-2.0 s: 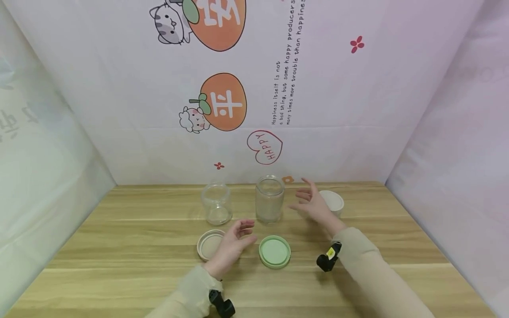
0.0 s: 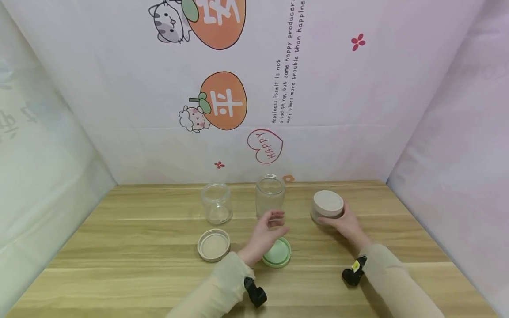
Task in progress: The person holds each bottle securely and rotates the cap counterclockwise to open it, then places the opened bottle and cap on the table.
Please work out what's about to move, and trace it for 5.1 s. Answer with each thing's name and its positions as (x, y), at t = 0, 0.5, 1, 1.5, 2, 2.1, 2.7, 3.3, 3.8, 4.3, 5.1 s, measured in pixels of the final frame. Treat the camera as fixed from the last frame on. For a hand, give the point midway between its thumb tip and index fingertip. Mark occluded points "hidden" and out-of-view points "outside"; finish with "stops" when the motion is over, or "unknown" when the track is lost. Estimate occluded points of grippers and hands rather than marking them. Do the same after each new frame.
short wide clear jar: (325, 215) (327, 215) (327, 221) (319, 231) (312, 240) (311, 241) (305, 246) (305, 246) (303, 243) (300, 243) (297, 241)
wide beige screw lid: (328, 201) (322, 203) (319, 211) (309, 223) (299, 235) (296, 237) (292, 243) (289, 243) (288, 240) (284, 238) (282, 237)
left hand: (291, 220) (291, 219) (290, 216) (295, 218) (304, 231) (306, 235) (305, 247) (301, 246) (299, 239) (295, 232) (290, 232)
right hand: (332, 207) (332, 209) (331, 217) (320, 229) (308, 240) (306, 241) (302, 247) (299, 245) (297, 243) (295, 242) (292, 242)

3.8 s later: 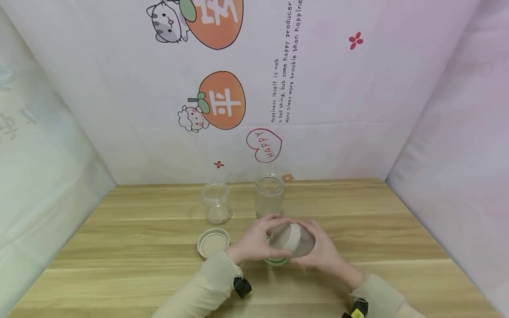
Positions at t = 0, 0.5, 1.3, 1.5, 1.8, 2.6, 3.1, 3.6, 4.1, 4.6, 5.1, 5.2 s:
short wide clear jar: (301, 241) (298, 240) (296, 240) (296, 242) (296, 245) (293, 249) (293, 248) (293, 248) (293, 248) (293, 246) stops
wide beige screw lid: (286, 238) (283, 237) (281, 236) (279, 241) (280, 243) (276, 247) (276, 245) (275, 244) (275, 242) stops
left hand: (298, 238) (294, 231) (289, 231) (292, 244) (287, 250) (284, 248) (284, 244) (284, 242) (284, 238) (282, 234) stops
right hand: (297, 241) (294, 241) (292, 241) (291, 242) (290, 245) (289, 250) (288, 250) (287, 250) (288, 249) (290, 247) stops

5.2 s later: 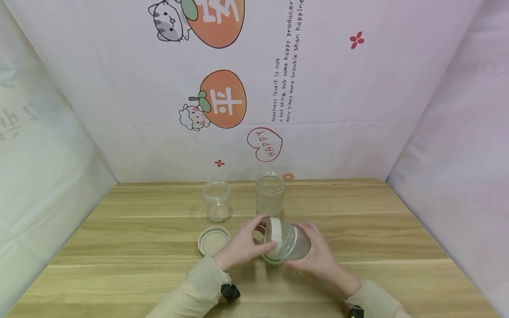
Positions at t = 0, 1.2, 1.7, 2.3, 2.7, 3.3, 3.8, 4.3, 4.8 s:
short wide clear jar: (295, 242) (300, 235) (324, 226) (349, 223) (360, 223) (378, 222) stops
wide beige screw lid: (274, 238) (272, 235) (276, 238) (297, 244) (316, 250) (333, 252) (337, 250) stops
left hand: (281, 230) (279, 231) (284, 234) (302, 241) (321, 249) (335, 249) (342, 249) stops
right hand: (293, 244) (303, 237) (328, 226) (353, 221) (366, 222) (385, 221) stops

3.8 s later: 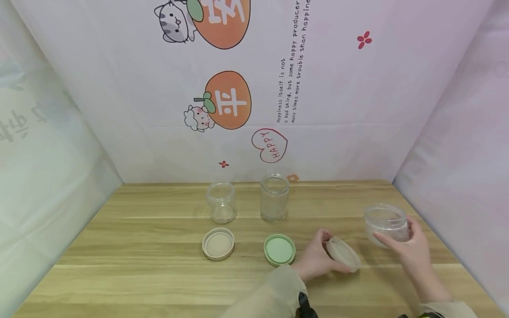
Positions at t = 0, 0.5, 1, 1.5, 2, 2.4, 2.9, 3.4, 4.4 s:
short wide clear jar: (387, 226) (386, 226) (384, 227) (386, 227) (382, 225) (379, 223) (369, 219) (355, 215) (327, 204)
left hand: (348, 252) (348, 249) (350, 250) (350, 249) (352, 248) (353, 240) (332, 228) (287, 227) (238, 225)
right hand: (393, 226) (391, 226) (391, 226) (393, 227) (389, 226) (386, 223) (372, 218) (359, 212) (331, 200)

